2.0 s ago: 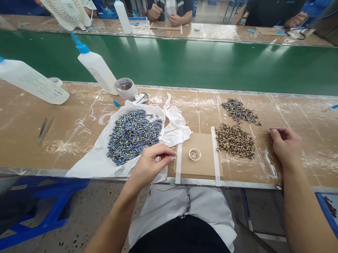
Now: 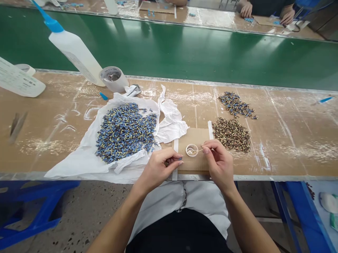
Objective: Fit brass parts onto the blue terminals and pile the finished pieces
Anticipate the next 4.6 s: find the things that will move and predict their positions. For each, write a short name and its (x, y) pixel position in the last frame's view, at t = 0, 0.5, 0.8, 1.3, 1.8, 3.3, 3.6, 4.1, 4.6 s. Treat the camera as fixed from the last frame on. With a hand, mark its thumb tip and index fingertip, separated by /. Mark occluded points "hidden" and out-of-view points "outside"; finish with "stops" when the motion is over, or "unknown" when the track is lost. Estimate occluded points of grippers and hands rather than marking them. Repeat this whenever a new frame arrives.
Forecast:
thin wooden toothpick: (199, 151) (193, 160) (192, 161) (191, 161) (191, 162) (194, 150) stops
right hand: (206, 148)/(204, 151) (203, 160)/(200, 160) (200, 160)/(198, 161) (198, 163)/(198, 162) (197, 166)/(196, 165) (219, 148)/(215, 146) (216, 144)/(217, 147) (219, 142)/(217, 141) (215, 140)/(215, 141)

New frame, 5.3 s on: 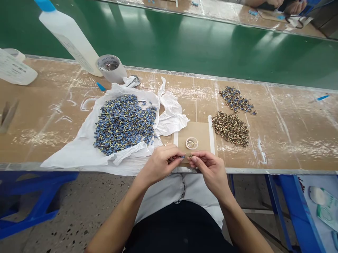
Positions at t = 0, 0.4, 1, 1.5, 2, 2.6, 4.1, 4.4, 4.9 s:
small blue terminal: (183, 156) (184, 157) (184, 159) (183, 162) (183, 165) (194, 166) (200, 186) (203, 190) (209, 204)
small brass part: (191, 155) (188, 156) (188, 157) (186, 161) (186, 163) (198, 164) (204, 185) (205, 188) (213, 201)
left hand: (180, 158)/(185, 159) (183, 158)/(185, 159) (184, 160)/(183, 162) (182, 159)/(179, 166) (183, 163)/(179, 169) (193, 170)/(194, 170) (201, 190)/(196, 203) (201, 193)/(196, 206) (209, 211)/(204, 225)
right hand: (193, 158)/(191, 157) (191, 159)/(189, 159) (188, 161)/(188, 163) (187, 163)/(188, 167) (187, 166)/(189, 171) (201, 168)/(201, 169) (206, 185)/(202, 199) (206, 188)/(203, 202) (215, 204)/(209, 219)

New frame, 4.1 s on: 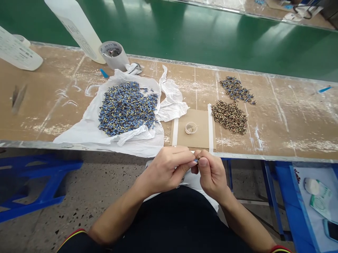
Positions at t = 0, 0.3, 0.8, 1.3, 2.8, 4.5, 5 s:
small blue terminal: (195, 161) (197, 165) (202, 173) (212, 187) (233, 120) hidden hidden
small brass part: (199, 160) (200, 163) (206, 171) (217, 185) (238, 120) hidden hidden
left hand: (196, 163)/(191, 174) (196, 165)/(191, 177) (201, 177)/(197, 190) (215, 195)/(209, 211) (210, 115)/(206, 120) unknown
right hand: (200, 160)/(196, 173) (200, 163)/(197, 175) (208, 173)/(202, 187) (219, 185)/(211, 202) (236, 120)/(235, 127) (261, 97)/(255, 103) (262, 98)/(256, 104)

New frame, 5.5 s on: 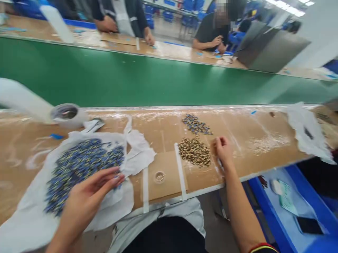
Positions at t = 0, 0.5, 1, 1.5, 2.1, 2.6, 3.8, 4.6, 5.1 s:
thin wooden toothpick: (161, 176) (161, 176) (161, 176) (161, 176) (164, 179) (161, 180) (164, 188) (160, 190) (153, 194)
small blue terminal: hidden (129, 189) (138, 191) (141, 190) (144, 189) (145, 190) (156, 192) (155, 193) (152, 197)
right hand: (216, 138)/(215, 142) (218, 139)/(218, 143) (218, 139)/(218, 143) (219, 139)/(219, 143) (169, 181)/(168, 177) (165, 180)/(163, 181) (173, 183)/(170, 184) (168, 188)/(165, 189) (160, 192)/(155, 194)

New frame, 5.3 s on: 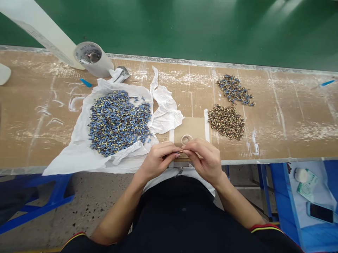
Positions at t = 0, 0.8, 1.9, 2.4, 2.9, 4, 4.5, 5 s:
thin wooden toothpick: (181, 151) (191, 140) (188, 140) stops
small blue terminal: (177, 153) (177, 152) (180, 154) (190, 154) (194, 155) (196, 158) (195, 154) (202, 162)
small brass part: hidden hidden (211, 126) (198, 151) (197, 153) (199, 154) (199, 152) (204, 160)
left hand: (180, 154)/(184, 154) (178, 153)/(183, 150) (180, 155)/(186, 152) (189, 157)/(191, 155) (195, 158)/(190, 160) (197, 161)/(191, 164) (194, 157)/(192, 163) (201, 164)/(196, 175)
right hand: (187, 151)/(182, 152) (198, 141)/(194, 139) (215, 128)/(214, 129) (201, 155)/(199, 152) (200, 156)/(199, 155) (201, 158)/(203, 161) (204, 154)/(200, 156) (204, 161)/(205, 173)

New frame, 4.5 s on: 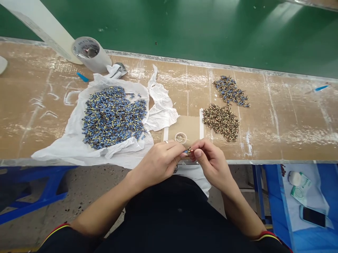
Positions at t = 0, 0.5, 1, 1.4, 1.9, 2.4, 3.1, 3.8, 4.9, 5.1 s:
small blue terminal: (186, 151) (192, 160) (188, 156) (242, 104) hidden hidden hidden hidden hidden hidden
small brass part: (190, 150) (194, 158) (192, 154) (244, 105) hidden hidden hidden hidden hidden hidden
small blue terminal: hidden hidden hidden hidden hidden (123, 119) (127, 132) (150, 138) stops
left hand: (185, 154)/(183, 160) (191, 161)/(186, 172) (183, 154)/(182, 152) (125, 123)/(124, 120) (125, 123)/(124, 122) (122, 121)/(126, 121) (130, 134)/(129, 135) (148, 140)/(151, 141) (146, 145)/(155, 139) (146, 143)/(152, 138)
right hand: (194, 151)/(192, 153) (194, 158)/(196, 171) (197, 153)/(199, 166) (246, 102)/(240, 113) (253, 116)/(247, 121) (250, 126)/(245, 129) stops

